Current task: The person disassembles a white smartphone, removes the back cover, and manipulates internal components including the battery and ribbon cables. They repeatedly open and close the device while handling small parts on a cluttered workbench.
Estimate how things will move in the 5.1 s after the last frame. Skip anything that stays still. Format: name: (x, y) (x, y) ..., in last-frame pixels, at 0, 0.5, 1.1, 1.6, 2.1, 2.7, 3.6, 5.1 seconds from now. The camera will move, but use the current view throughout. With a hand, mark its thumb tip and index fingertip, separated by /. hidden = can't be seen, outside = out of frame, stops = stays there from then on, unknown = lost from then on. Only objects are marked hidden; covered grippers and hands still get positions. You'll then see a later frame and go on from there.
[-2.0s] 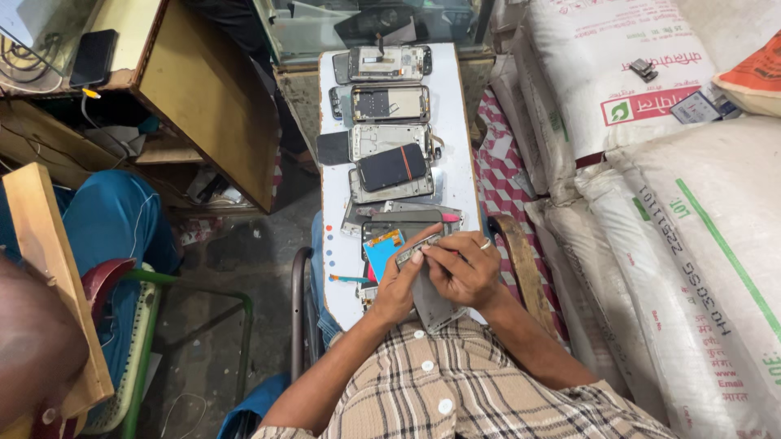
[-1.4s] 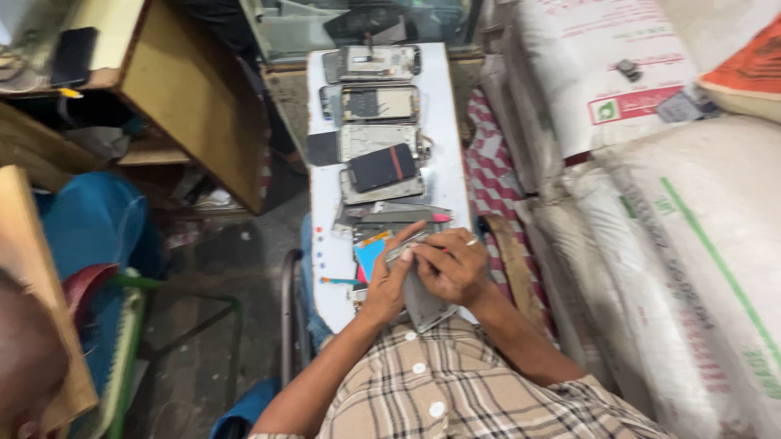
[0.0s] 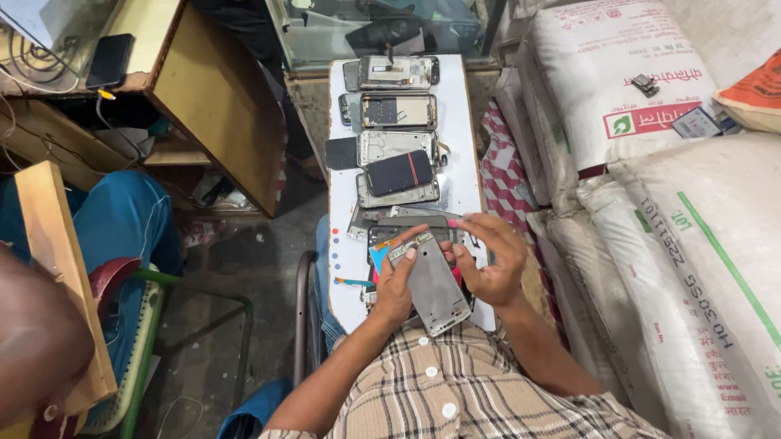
silver-white smartphone frame: (431, 283) (433, 280) (435, 274) (439, 282) (441, 289) stops
thin metal pry tool: (473, 224) (472, 227) hidden hidden (482, 235) (483, 235) (483, 235) (450, 253)
left hand: (413, 246)/(424, 224) (415, 248)/(426, 224) (417, 248)/(430, 219) (421, 253)/(437, 221) (423, 253)/(439, 231) (427, 263)/(440, 239) (428, 261)/(439, 235) (428, 271)/(433, 243)
right hand: (459, 241)/(464, 222) (456, 244)/(457, 227) (489, 227)/(496, 219) (562, 201)/(563, 196) (470, 235)/(475, 232) (472, 240)/(479, 237) (473, 234)/(476, 228) (444, 255)/(449, 250)

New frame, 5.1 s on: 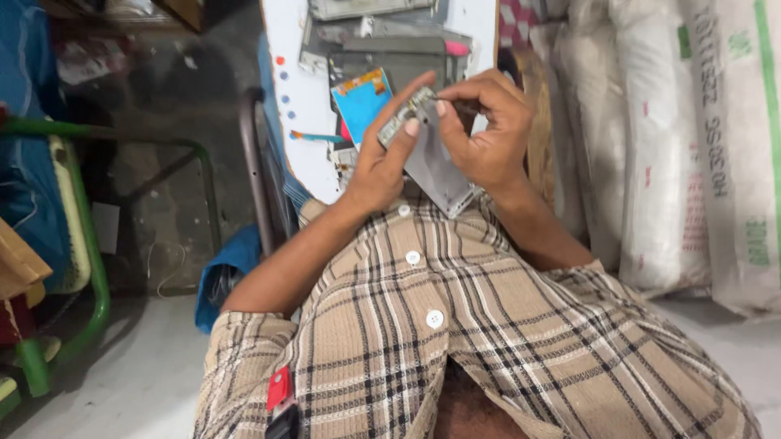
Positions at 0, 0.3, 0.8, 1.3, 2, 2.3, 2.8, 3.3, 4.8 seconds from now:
silver-white smartphone frame: (431, 156) (422, 151) (425, 150) (419, 143) (425, 154) (423, 146) (426, 156) (422, 154) (419, 157)
thin metal pry tool: (449, 101) (439, 118) (437, 106) (415, 102) (456, 103) (436, 125) hidden hidden hidden
right hand: (440, 105)/(447, 97) (419, 117)/(424, 106) (421, 104)/(427, 84) (406, 125)/(404, 112) (429, 98)/(436, 94) (412, 125)/(422, 121) (434, 101)/(445, 99) (421, 88)/(435, 97) (410, 88)/(425, 95)

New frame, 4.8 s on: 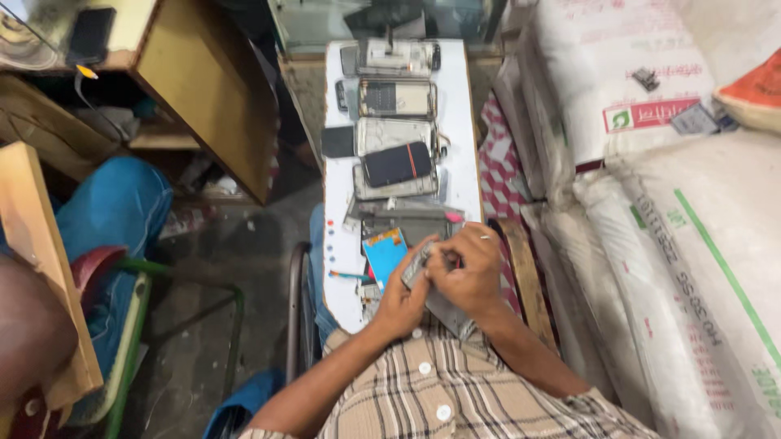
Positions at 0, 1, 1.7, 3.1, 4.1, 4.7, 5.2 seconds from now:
silver-white smartphone frame: (441, 294) (431, 284) (451, 310) (314, 262) (362, 231) (274, 267) (321, 265)
left hand: (430, 269)/(434, 237) (433, 271)/(437, 237) (435, 271)/(438, 241) (285, 254)/(288, 231) (333, 206)/(348, 178) (242, 251)/(255, 226) (287, 248)/(303, 221)
right hand: (432, 247)/(443, 251) (410, 279)/(417, 273) (420, 287)/(420, 278) (584, 211)/(580, 207) (555, 143)/(549, 151) (553, 189)/(546, 186) (549, 202)/(543, 203)

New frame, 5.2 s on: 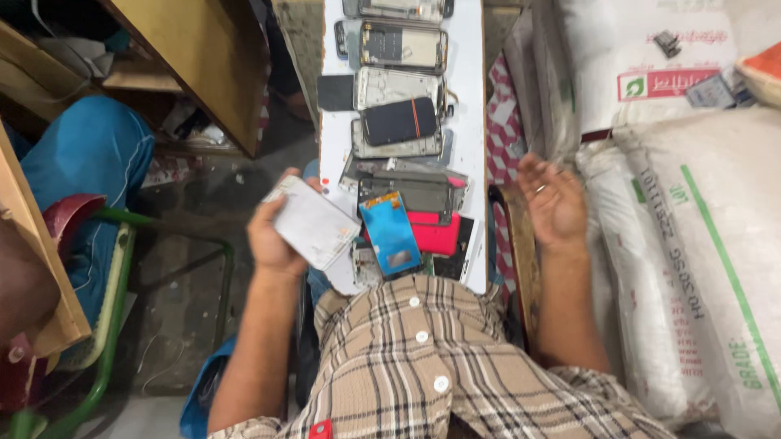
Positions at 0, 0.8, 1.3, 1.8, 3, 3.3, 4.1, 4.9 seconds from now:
silver-white smartphone frame: (312, 223) (383, 245) (394, 240) (406, 248) (421, 263) (422, 264) (420, 241) (443, 226)
left hand: (277, 203)/(295, 176) (357, 213)/(368, 182) (375, 215)/(370, 182) (399, 228)/(393, 192) (416, 254)/(427, 198) (403, 235)/(426, 202) (376, 210)/(395, 184) (388, 224)/(394, 204)
right hand: (552, 172)/(546, 173) (503, 187)/(496, 187) (465, 212)/(454, 215) (468, 214)/(464, 213) (409, 231)/(416, 220) (417, 235)/(411, 225) (450, 242)/(455, 251) (478, 214)/(479, 219)

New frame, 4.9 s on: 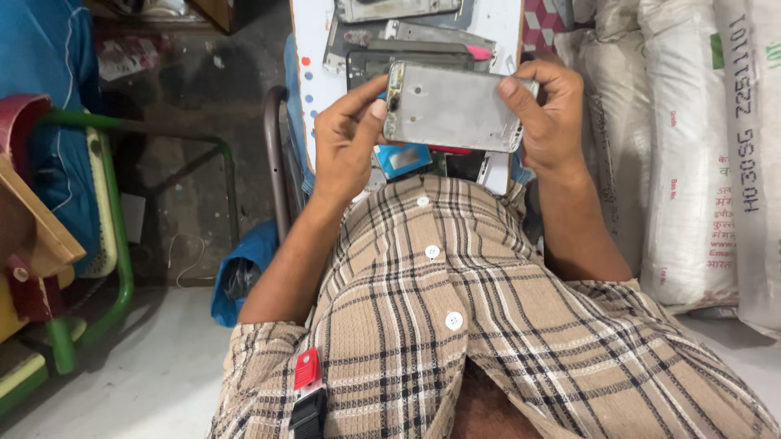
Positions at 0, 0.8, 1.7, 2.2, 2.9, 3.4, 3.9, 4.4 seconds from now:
silver-white smartphone frame: (456, 107) (452, 112) (412, 144) (427, 144) (426, 165) stops
thin metal pry tool: hidden hidden (489, 133) (468, 84) (444, 108) (429, 124) (437, 131) (437, 121)
left hand: (384, 110)/(389, 81) (394, 110)/(391, 82) (383, 111)/(397, 70) (403, 123)/(414, 79) (404, 127)/(418, 92) (400, 129)/(417, 95) (400, 131)/(416, 100) (403, 134)/(417, 103)
right hand: (505, 87)/(505, 95) (493, 93)/(498, 99) (475, 142)/(473, 134) (452, 91)/(478, 59) (420, 115)/(424, 106) (417, 119)/(418, 105) (414, 124)/(418, 116) (421, 117)/(427, 109)

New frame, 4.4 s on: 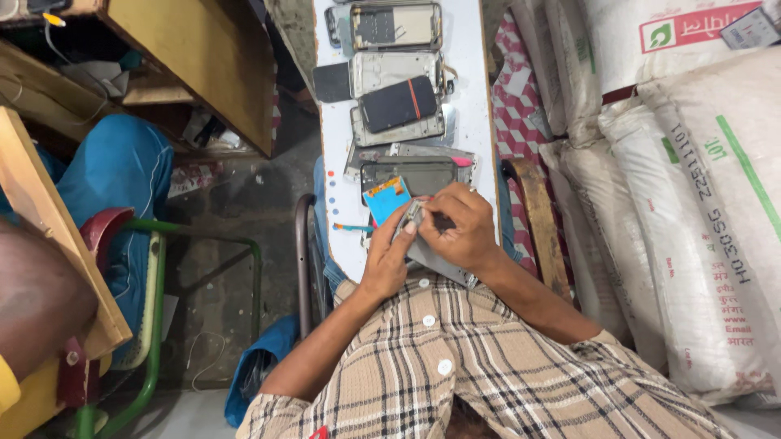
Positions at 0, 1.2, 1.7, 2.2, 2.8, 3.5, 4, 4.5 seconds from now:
silver-white smartphone frame: (434, 248) (436, 248) (435, 246) (438, 248) (439, 244) (432, 234) stops

